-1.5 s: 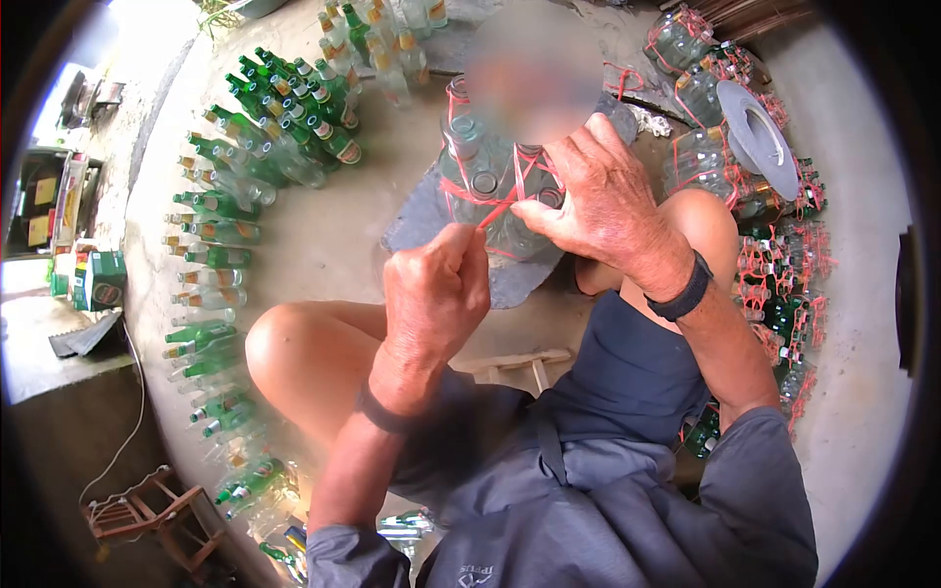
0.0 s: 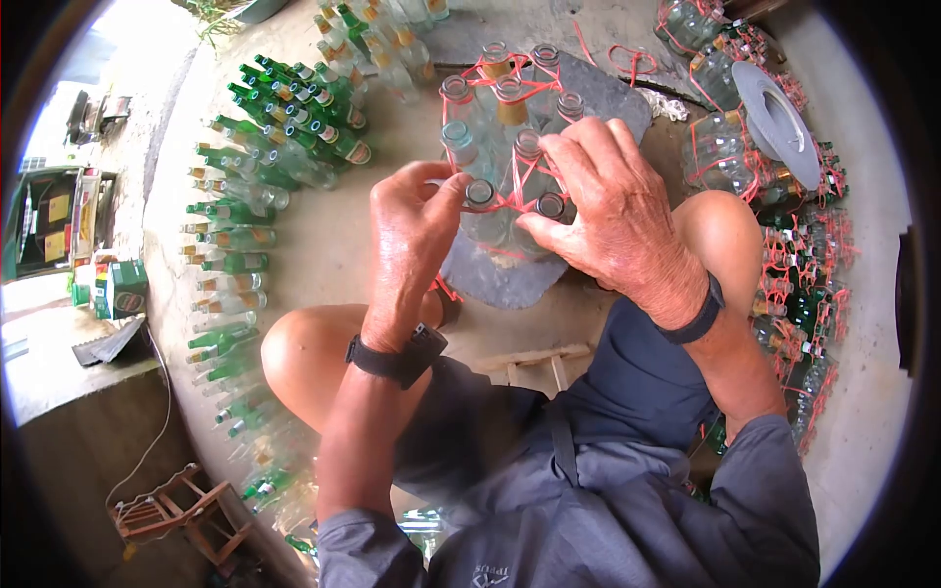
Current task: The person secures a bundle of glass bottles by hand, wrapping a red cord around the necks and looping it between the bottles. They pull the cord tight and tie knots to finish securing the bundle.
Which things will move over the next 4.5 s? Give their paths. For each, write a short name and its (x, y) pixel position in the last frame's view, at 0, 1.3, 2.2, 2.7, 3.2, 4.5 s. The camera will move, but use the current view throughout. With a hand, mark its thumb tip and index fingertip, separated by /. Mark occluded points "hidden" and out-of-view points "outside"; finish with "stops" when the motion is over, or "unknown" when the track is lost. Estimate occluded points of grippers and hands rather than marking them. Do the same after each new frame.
bundle of clear glass bottles: (507, 147) (488, 165) (469, 148) (465, 148) (455, 151) (466, 141)
red plastic cord: (503, 197) (506, 189) (491, 182) (492, 177) (487, 173) (504, 160)
left hand: (458, 177)/(446, 170) (491, 204)/(504, 202) (490, 185)/(500, 196) (488, 180)/(500, 200) (490, 179)/(501, 208) (497, 178)/(500, 191)
right hand: (542, 211)/(552, 154) (580, 161)/(578, 131) (514, 169)/(495, 183) (504, 166)/(502, 164) (514, 164)/(519, 153) (528, 125)/(533, 108)

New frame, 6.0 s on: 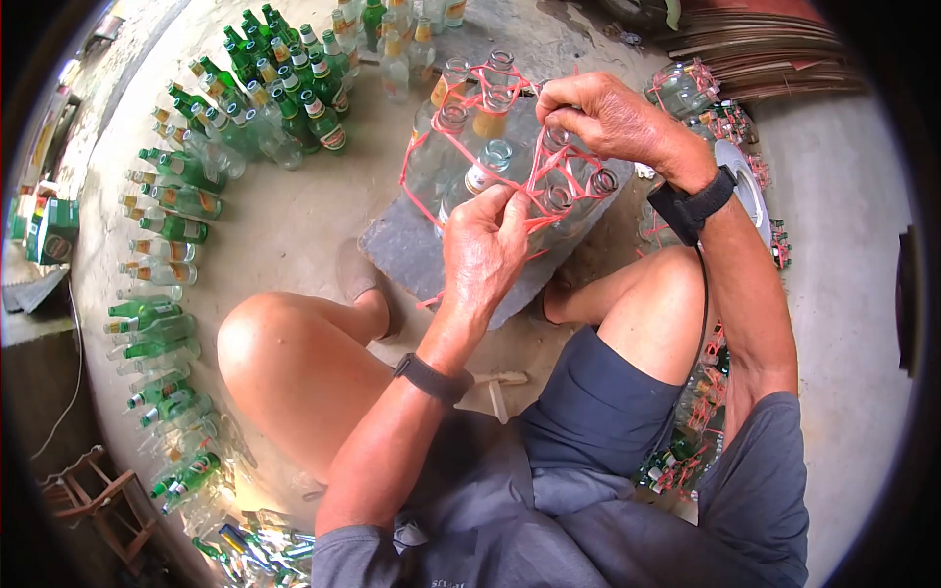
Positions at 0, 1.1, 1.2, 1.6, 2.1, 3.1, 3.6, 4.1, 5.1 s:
red plastic cord: (532, 176) (530, 180) (528, 180) (525, 187) (506, 201) (507, 218) (499, 224) (512, 235) (501, 217)
left hand: (520, 195)/(520, 219) (508, 200)/(505, 223) (506, 201)/(503, 224) (501, 208)/(503, 224) (494, 217)/(499, 230) (481, 221)/(493, 233) (492, 232)/(499, 248) (510, 251)/(513, 269) (483, 228)/(492, 241)
right hand: (553, 120)/(550, 117) (566, 125)/(553, 122) (565, 124)/(554, 120) (562, 132)/(551, 129) (526, 214)/(532, 170) (482, 327)/(485, 289) (471, 374)/(474, 370) (459, 401)/(463, 396) (461, 388)/(472, 383)

